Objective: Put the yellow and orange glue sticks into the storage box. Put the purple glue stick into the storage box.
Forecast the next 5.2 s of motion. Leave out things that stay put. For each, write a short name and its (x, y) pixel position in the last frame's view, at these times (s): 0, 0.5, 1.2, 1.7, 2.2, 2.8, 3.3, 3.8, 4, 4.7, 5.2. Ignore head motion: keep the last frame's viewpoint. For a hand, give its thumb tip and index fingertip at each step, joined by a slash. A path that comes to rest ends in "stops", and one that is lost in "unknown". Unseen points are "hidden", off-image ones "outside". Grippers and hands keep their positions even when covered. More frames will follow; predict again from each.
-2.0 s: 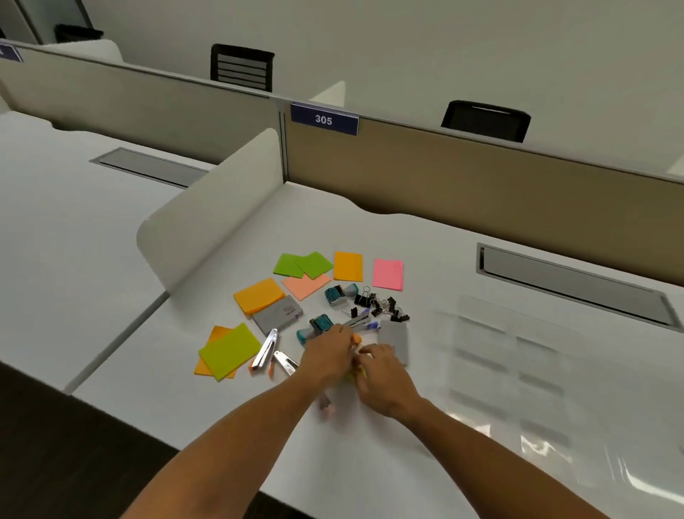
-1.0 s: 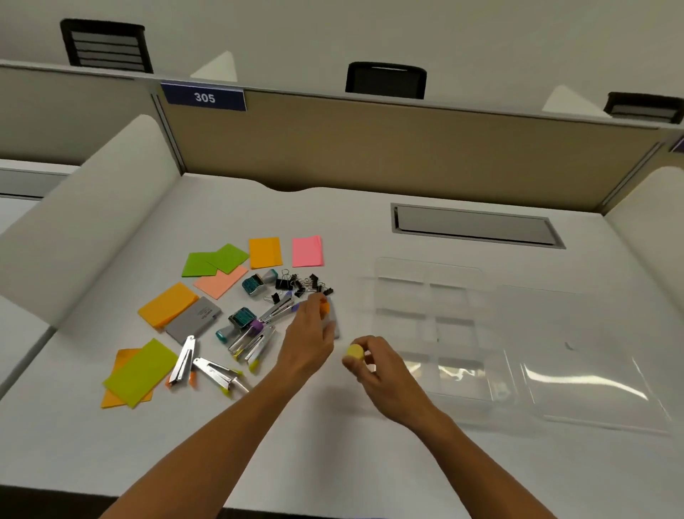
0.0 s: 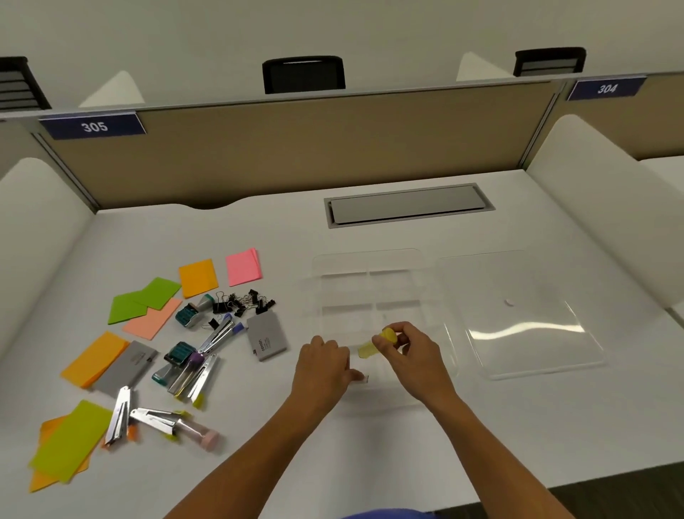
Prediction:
yellow-capped glue stick: (378, 342) (363, 347) (343, 377) (347, 377) stops
orange-capped glue stick: (360, 378) (344, 350) stops
pink-capped glue stick: (198, 432) (198, 432) (198, 432) hidden hidden (160, 439) (133, 456) (178, 435) (229, 405) (353, 368) (355, 368)
purple-capped glue stick: (188, 370) (188, 370) (188, 370) (188, 370) (188, 370) (178, 378) (173, 379) (226, 346) (285, 325) (380, 333) (372, 337)
left hand: (365, 368)/(343, 364) (329, 341)/(329, 338) (263, 398)/(259, 389) (225, 441)/(222, 422) (219, 463)/(221, 426) (168, 442)/(167, 421) (150, 458)/(131, 439) (177, 430)/(170, 409) (225, 409)/(213, 395) (345, 354)/(341, 350) (340, 355)/(340, 344)
right hand: (376, 335)/(383, 333) (355, 351)/(359, 340) (335, 355)/(334, 344) (271, 359)/(268, 345) (191, 380)/(183, 362) (187, 382)/(181, 366) (182, 387)/(176, 367) (223, 354)/(226, 333) (281, 331)/(281, 313) (381, 334)/(383, 313) (370, 340)/(373, 316)

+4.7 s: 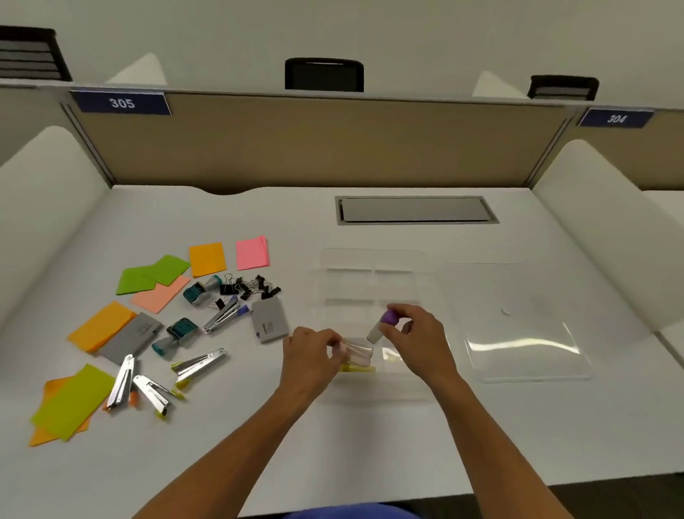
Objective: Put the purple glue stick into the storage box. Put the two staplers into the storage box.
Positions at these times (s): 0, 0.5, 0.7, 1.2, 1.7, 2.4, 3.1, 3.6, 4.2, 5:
pink-capped glue stick: (354, 356) (356, 356) (346, 368) stops
purple-capped glue stick: (383, 325) (375, 328) (369, 328) (343, 342) (341, 341) (343, 360) stops
silver stapler with yellow tips: (155, 394) (155, 394) (155, 394) (155, 394) (155, 394) (155, 394) (138, 383) (177, 405) (188, 377) (274, 347)
silver stapler with yellow tips: (199, 366) (199, 366) (199, 366) (199, 366) (199, 366) (199, 366) (189, 376) (215, 386) (249, 365) (327, 346)
left hand: (347, 342)/(344, 339) (342, 344)/(343, 334) (333, 335)/(331, 324) (313, 349)/(311, 337) (305, 357)/(301, 344) (201, 388)/(196, 370) (155, 418)/(170, 368) (158, 421)/(183, 385) (200, 382)/(194, 365) (285, 353)/(280, 334)
right hand: (384, 326)/(388, 306) (373, 331)/(377, 309) (366, 335)/(365, 314) (350, 351)/(344, 345) (339, 339)/(336, 326) (244, 361)/(239, 341) (196, 397)/(185, 357) (211, 395)/(213, 366) (239, 379)/(237, 359) (321, 351)/(322, 342)

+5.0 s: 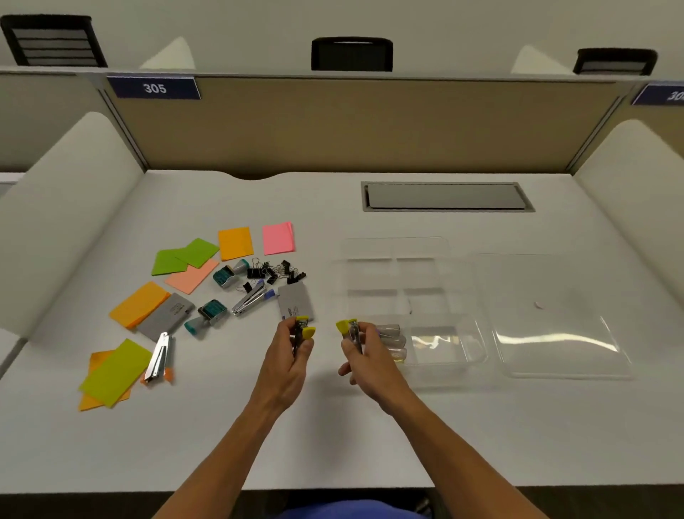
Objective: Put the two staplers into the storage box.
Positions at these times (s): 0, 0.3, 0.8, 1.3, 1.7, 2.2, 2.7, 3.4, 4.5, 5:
silver stapler with yellow tips: (300, 332) (316, 329) (313, 321) (311, 312) (330, 300) (361, 315) (361, 328) (340, 328) stops
silver stapler with yellow tips: (352, 333) (351, 339) (336, 353) (339, 355) (376, 341) (393, 342) (395, 343) (372, 312) (343, 315) (343, 314)
clear plastic compartment storage box: (409, 307) (406, 310) (390, 323) stops
left hand: (311, 338)/(306, 319) (326, 336)/(323, 318) (322, 329)/(318, 310) (322, 317)/(315, 300) (338, 302)/(332, 280) (360, 325)/(365, 295) (355, 325)/(361, 298) (328, 317)/(337, 302) (326, 332)/(333, 314) (327, 332)/(332, 313)
right hand: (346, 337)/(348, 329) (345, 344)/(346, 337) (324, 355)/(329, 349) (331, 351)/(334, 342) (373, 326)/(369, 326) (390, 327)/(392, 321) (393, 330)/(395, 322) (366, 314)/(370, 300) (339, 325)/(344, 330) (340, 331)/(346, 330)

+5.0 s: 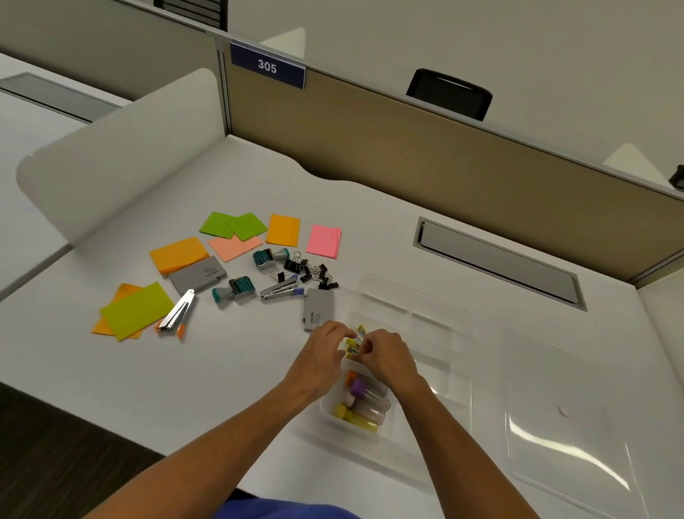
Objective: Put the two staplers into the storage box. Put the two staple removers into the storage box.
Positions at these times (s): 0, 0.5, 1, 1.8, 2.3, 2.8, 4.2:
silver stapler with orange tips: (176, 312) (176, 312) (176, 312) (179, 300) (193, 315) (196, 327) (300, 312)
silver stapler with blue tips: (281, 288) (281, 288) (281, 288) (290, 291) (277, 308) (272, 323) (368, 334)
left hand: (342, 351)/(354, 335) (331, 347)/(336, 321) (255, 322)/(250, 298) (203, 324)/(188, 293) (185, 341)/(197, 310) (193, 347)/(193, 327) (301, 321)/(298, 305)
right hand: (353, 355)/(359, 356) (346, 318)/(351, 330) (284, 307)/(291, 290) (257, 318)/(265, 299) (258, 317)/(280, 301) (278, 345)/(277, 315) (377, 342)/(378, 335)

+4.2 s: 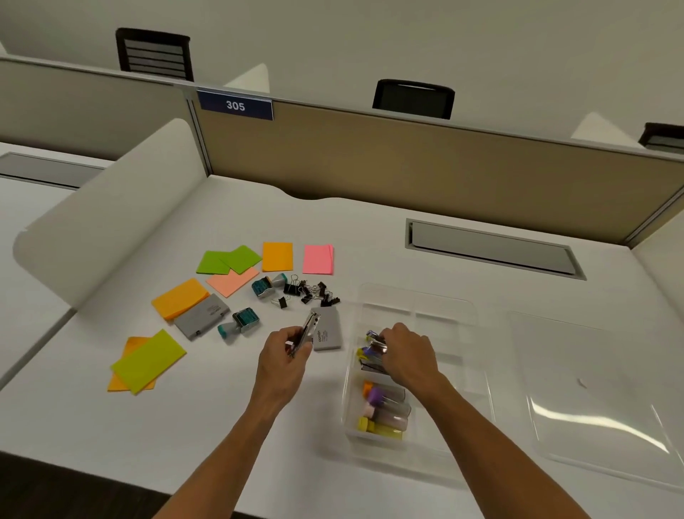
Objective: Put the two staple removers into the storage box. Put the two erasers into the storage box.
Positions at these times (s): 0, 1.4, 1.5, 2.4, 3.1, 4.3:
silver stapler with orange tips: (303, 333) (391, 359) (392, 359) (377, 356) stops
silver stapler with blue tips: (376, 342) (396, 344) (396, 344) (379, 342) stops
left hand: (308, 342)/(302, 327) (392, 362)/(393, 349) (395, 365)/(394, 351) (364, 346)/(367, 338) (299, 349)/(300, 337) (204, 327)/(195, 309)
right hand: (386, 348)/(385, 341) (426, 335)/(428, 329) (425, 335)/(427, 329) (372, 336)/(371, 329) (314, 338)/(314, 329) (297, 342)/(315, 312)

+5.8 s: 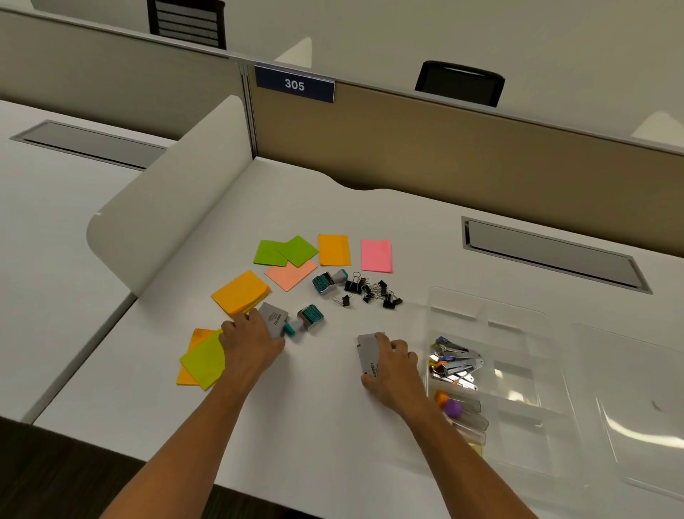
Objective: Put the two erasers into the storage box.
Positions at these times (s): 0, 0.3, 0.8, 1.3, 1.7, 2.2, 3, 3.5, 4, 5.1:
flat gray rectangular eraser: (269, 321) (265, 325) (287, 336) (327, 344) (407, 356) (520, 403) (545, 452) (549, 456) (545, 457) hidden
flat gray rectangular eraser: (370, 353) (364, 363) (364, 369) (383, 378) (494, 376) (579, 417) (634, 440) (631, 442) (587, 423) (512, 445)
left hand: (282, 336)/(255, 316) (285, 333)/(251, 317) (301, 345)/(271, 327) (340, 354)/(310, 325) (418, 367)/(391, 328) (520, 424)/(503, 372) (535, 463)/(528, 421) (537, 452)/(541, 419) (541, 404)/(544, 386) (480, 388)/(478, 374)
right hand: (361, 375)/(378, 335) (353, 386)/(377, 335) (350, 390)/(369, 339) (367, 402)/(378, 345) (481, 407)/(480, 348) (563, 441)/(567, 381) (609, 454)/(650, 404) (599, 444)/(641, 403) (559, 446)/(583, 393) (537, 457)/(495, 413)

